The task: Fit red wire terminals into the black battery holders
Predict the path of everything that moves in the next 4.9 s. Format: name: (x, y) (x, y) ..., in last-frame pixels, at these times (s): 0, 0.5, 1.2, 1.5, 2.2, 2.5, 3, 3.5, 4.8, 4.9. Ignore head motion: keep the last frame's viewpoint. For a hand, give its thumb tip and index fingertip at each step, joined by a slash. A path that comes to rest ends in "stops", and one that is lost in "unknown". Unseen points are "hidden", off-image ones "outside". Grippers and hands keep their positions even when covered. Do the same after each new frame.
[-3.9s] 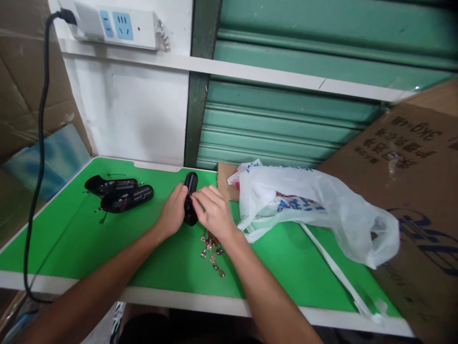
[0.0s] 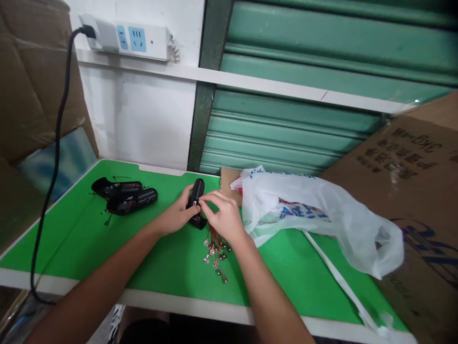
left hand: (202, 206)/(201, 186) (200, 204)/(204, 188) (200, 198)/(202, 183) (202, 197)/(204, 184) (201, 197)/(203, 183) (202, 197)/(204, 183) (201, 197)/(203, 184) (201, 196)/(202, 182) stops
right hand: (202, 200)/(197, 203) (203, 199)/(197, 204) (205, 196)/(212, 169) (205, 197)/(212, 169) (203, 198)/(214, 169) (205, 198)/(213, 169) (204, 198)/(213, 170) (204, 198)/(211, 172) (201, 201)/(198, 204) (201, 200)/(199, 204)

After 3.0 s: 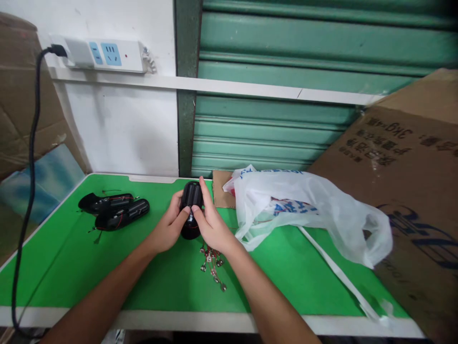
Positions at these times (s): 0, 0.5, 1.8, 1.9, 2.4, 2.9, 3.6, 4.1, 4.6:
left hand: (191, 205)/(193, 191) (190, 204)/(191, 189) (188, 201)/(192, 199) (188, 202)/(192, 200) (192, 204)/(197, 195) (189, 204)/(195, 201) (188, 202)/(194, 198) stops
right hand: (193, 206)/(200, 177) (194, 206)/(199, 178) (192, 208)/(189, 212) (192, 208)/(190, 212) (193, 211)/(190, 214) (193, 210)/(193, 215) (192, 209)/(190, 214) stops

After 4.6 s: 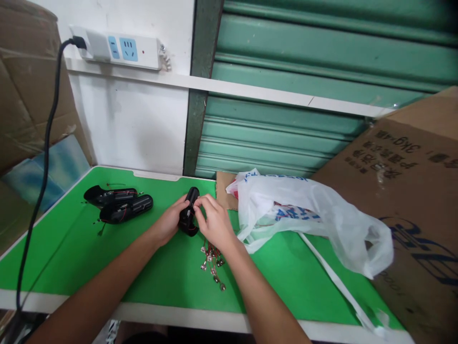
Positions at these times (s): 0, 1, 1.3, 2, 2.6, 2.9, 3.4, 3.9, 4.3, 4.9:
left hand: (194, 200)/(199, 195) (192, 196)/(199, 190) (191, 196)/(198, 189) (194, 197)/(200, 190) (196, 198)/(198, 187) (193, 197)/(197, 188) (192, 194)/(198, 187) (197, 202)/(197, 183) (197, 203)/(195, 180) (194, 205)/(193, 182)
right hand: (196, 207)/(193, 209) (197, 203)/(192, 206) (197, 203)/(193, 205) (198, 205)/(192, 207) (199, 206)/(194, 208) (198, 204)/(192, 206) (206, 197)/(204, 191) (201, 202)/(202, 177) (199, 205)/(201, 179) (196, 204)/(201, 180)

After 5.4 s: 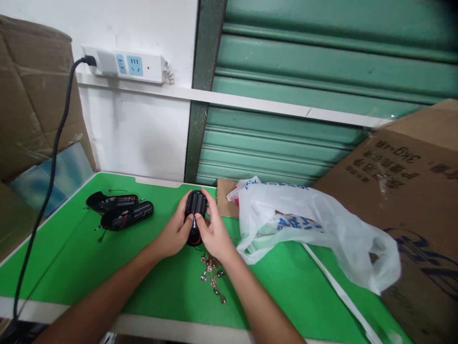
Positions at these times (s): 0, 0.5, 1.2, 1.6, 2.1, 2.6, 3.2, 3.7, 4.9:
black battery holder: (195, 216) (194, 214) (208, 202) (211, 201) (205, 206) (204, 204) (201, 204) (204, 202) hidden
red wire with metal terminal: hidden hidden hidden hidden hidden hidden (190, 212) (192, 211) (198, 216)
left hand: (193, 212)/(193, 191) (192, 213)/(193, 191) (189, 207)/(192, 200) (197, 213)/(201, 210) (190, 213)/(198, 208) (199, 217)/(201, 216) (190, 211)/(191, 213) (194, 210)/(195, 207) (197, 220)/(199, 216)
right hand: (197, 213)/(201, 188) (196, 213)/(200, 188) (213, 199)/(224, 182) (215, 199)/(226, 182) (209, 204)/(217, 184) stops

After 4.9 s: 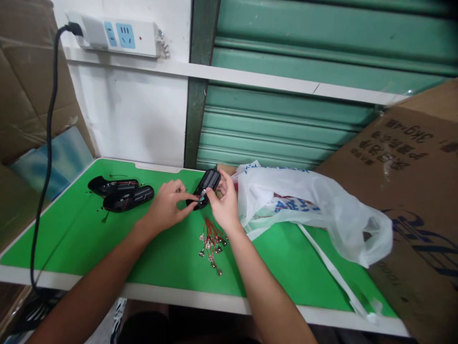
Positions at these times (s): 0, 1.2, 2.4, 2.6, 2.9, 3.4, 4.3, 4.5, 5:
red wire with metal terminal: (197, 199) (189, 200) (192, 195) (189, 192) (184, 191) stops
left hand: (195, 202)/(198, 198) (191, 198)/(188, 199) (190, 194)/(191, 193) (188, 194)/(189, 192) (190, 193)/(187, 191) (192, 196)/(191, 191) (188, 195)/(189, 191) stops

